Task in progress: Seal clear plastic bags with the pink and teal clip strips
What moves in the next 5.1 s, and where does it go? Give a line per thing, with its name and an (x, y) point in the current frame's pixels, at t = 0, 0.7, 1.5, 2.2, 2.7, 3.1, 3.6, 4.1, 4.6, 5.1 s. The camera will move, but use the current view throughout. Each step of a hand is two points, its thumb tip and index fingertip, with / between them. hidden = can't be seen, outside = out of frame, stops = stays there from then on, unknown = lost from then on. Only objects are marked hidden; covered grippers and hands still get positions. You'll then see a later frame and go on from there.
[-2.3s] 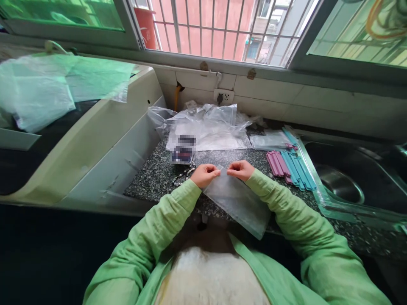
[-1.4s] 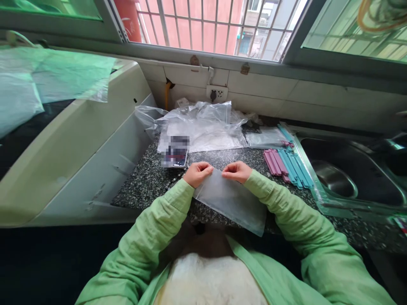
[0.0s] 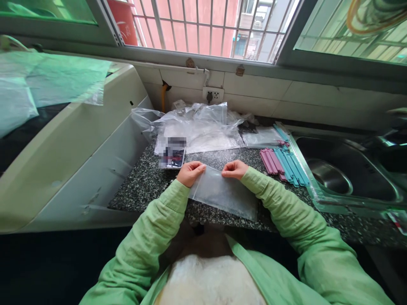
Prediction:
clear plastic bag: (225, 192) (223, 190) (223, 188) (222, 183) (222, 184) (220, 182) stops
left hand: (209, 166)/(202, 173) (205, 164)/(200, 171) (205, 165)/(200, 171) (202, 163)/(200, 168) (202, 163)/(200, 169) (199, 161)/(197, 167) stops
right hand: (220, 175)/(224, 176) (223, 175)/(225, 175) (221, 173)/(226, 174) (225, 169)/(229, 171) (225, 170)/(230, 172) (230, 170)/(234, 170) (228, 169)/(232, 170) (233, 170)/(235, 171) stops

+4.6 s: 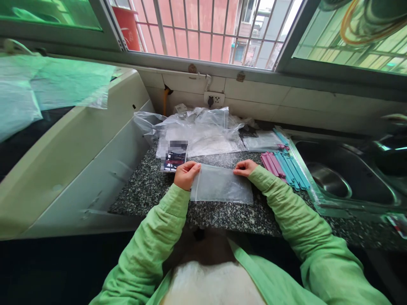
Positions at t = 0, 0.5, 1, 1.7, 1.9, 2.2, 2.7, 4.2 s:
right hand: (232, 172)/(236, 174) (235, 172)/(236, 173) (236, 170)/(237, 172) (239, 170)/(239, 171) (239, 170)/(239, 171) (238, 170)/(239, 171) (237, 168)/(237, 169) (245, 172)/(243, 172)

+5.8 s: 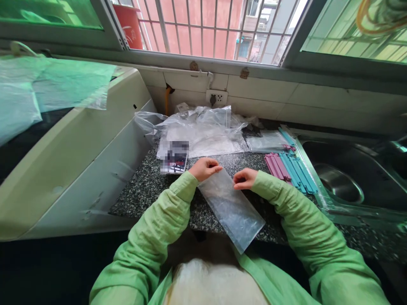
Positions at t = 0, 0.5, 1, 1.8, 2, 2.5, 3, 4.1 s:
clear plastic bag: (231, 208) (232, 215) (233, 216) (231, 208) (231, 210) (229, 214) (225, 194) (221, 196)
left hand: (223, 169)/(216, 173) (225, 172)/(219, 176) (227, 173)/(220, 177) (222, 172)/(217, 173) (223, 174)/(219, 175) (225, 176)/(219, 176) (221, 161)/(213, 165) (223, 165)/(217, 166)
right hand: (232, 188)/(236, 188) (226, 182)/(234, 183) (228, 182)/(234, 184) (234, 179)/(238, 180) (234, 178)/(238, 179) (234, 174)/(238, 176) (242, 164)/(245, 166) (236, 169)/(242, 172)

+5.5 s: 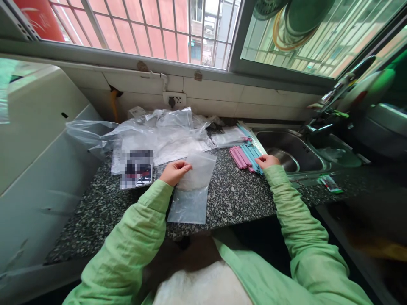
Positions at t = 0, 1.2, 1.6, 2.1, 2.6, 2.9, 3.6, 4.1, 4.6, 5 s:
clear plastic bag: (192, 187) (191, 192) (189, 195) (191, 197) (189, 196) (190, 197) (190, 199) (191, 201) stops
teal clip strip: (257, 157) (202, 159) (200, 163) (201, 164) (200, 165) stops
left hand: (193, 166)/(192, 169) (195, 167)/(191, 170) (193, 168)/(190, 169) (192, 169)/(197, 169) (187, 170)/(191, 167) (189, 167)/(190, 167) (184, 158)/(188, 168) stops
right hand: (255, 159)/(257, 161) (212, 165)/(214, 164) (211, 167)/(213, 166) (210, 168)/(211, 167) (209, 170)/(208, 168) stops

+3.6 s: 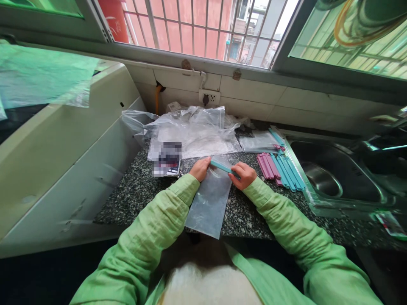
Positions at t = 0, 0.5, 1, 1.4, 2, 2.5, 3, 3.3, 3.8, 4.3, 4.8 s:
teal clip strip: (224, 169) (225, 168) (226, 169) (226, 169) (226, 169) (226, 169) (226, 168) (227, 168) (228, 167) (230, 166) (234, 166)
right hand: (230, 174)/(230, 171) (229, 173)/(230, 172) (230, 173)/(230, 172) (230, 173)/(230, 172) (231, 173)/(231, 172) (231, 173)/(232, 172) (231, 173)/(232, 171) (232, 172)/(233, 170) (233, 171)/(234, 168) (235, 169)/(236, 166) (240, 168)/(240, 165)

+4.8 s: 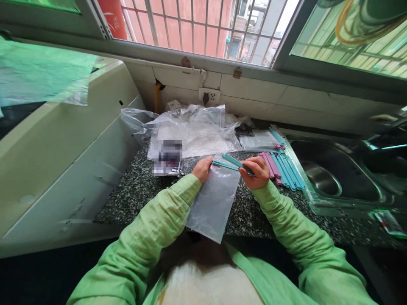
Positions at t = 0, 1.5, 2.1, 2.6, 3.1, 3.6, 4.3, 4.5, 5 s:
teal clip strip: (234, 165) (243, 165) (247, 165) (249, 164) (248, 163) (248, 162) stops
left hand: (211, 156)/(218, 167) (208, 154)/(216, 163) (207, 154)/(211, 158) (204, 154)/(211, 161) (206, 153)/(209, 157) (204, 153)/(208, 158) (204, 154)/(208, 155) stops
right hand: (240, 167)/(240, 164) (251, 164)/(252, 161) (254, 162)/(256, 159) (257, 162)/(259, 159) (259, 161)/(260, 159) (263, 159)/(263, 160) (265, 158)/(264, 155) stops

